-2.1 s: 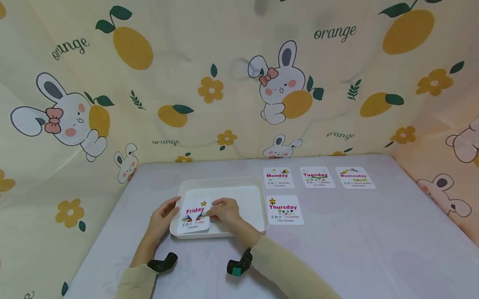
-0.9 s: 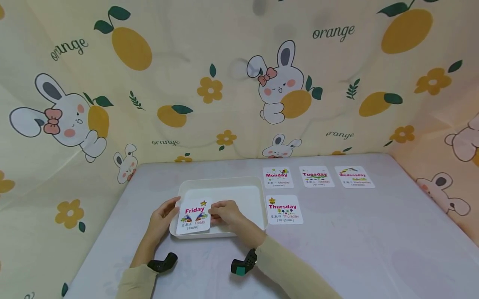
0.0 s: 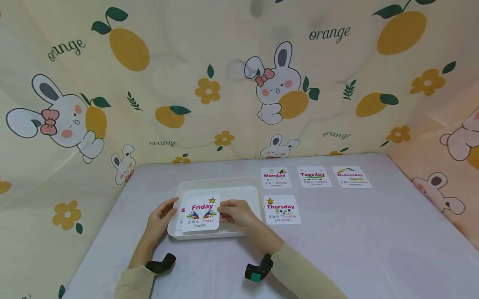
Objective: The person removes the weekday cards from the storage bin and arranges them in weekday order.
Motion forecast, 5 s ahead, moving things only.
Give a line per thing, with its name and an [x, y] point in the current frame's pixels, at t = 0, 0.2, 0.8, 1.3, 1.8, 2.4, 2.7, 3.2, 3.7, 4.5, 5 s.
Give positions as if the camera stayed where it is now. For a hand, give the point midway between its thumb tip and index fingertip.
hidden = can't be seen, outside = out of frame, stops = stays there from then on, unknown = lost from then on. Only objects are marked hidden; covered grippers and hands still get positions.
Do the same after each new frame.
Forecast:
Friday flashcard: [201, 212] [204, 211] [215, 211] [226, 210] [235, 207] [248, 203] [256, 203] [268, 203] [279, 204] [298, 202] [308, 204]
right hand: [222, 207] [225, 206] [236, 207] [247, 206] [257, 203] [269, 198] [277, 199] [287, 198] [298, 199] [315, 198] [326, 199]

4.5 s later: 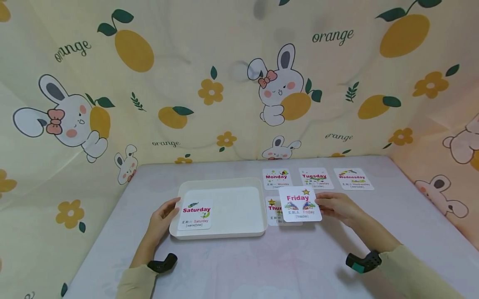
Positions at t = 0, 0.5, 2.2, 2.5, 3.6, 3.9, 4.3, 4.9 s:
Friday flashcard: [300, 203] [310, 205] [330, 209] stops
right hand: [317, 199] [328, 200] [348, 206] [349, 206] [352, 207] [343, 206] [325, 208] [302, 212]

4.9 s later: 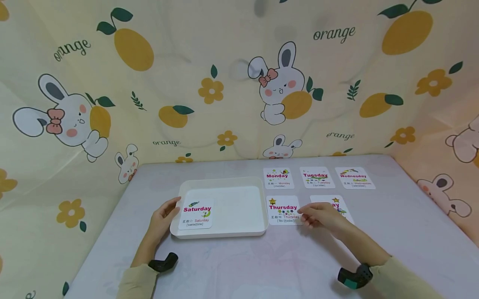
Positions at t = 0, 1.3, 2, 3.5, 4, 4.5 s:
right hand: [303, 212] [251, 210] [231, 212] [217, 207] stops

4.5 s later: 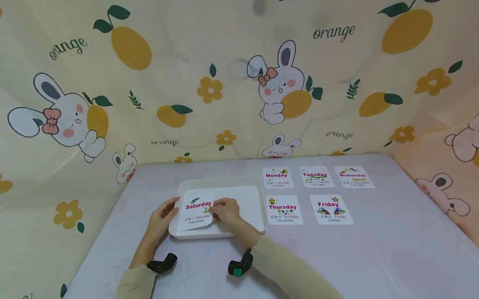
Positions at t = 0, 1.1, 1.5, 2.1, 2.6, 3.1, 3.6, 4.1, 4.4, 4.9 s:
Saturday flashcard: [198, 209] [199, 207] [202, 205] [211, 205] [220, 208] [237, 209] [255, 206] [267, 203] [276, 201] [287, 199]
right hand: [215, 208] [217, 206] [220, 205] [231, 204] [242, 207] [258, 208] [276, 206] [288, 203] [295, 200] [306, 198]

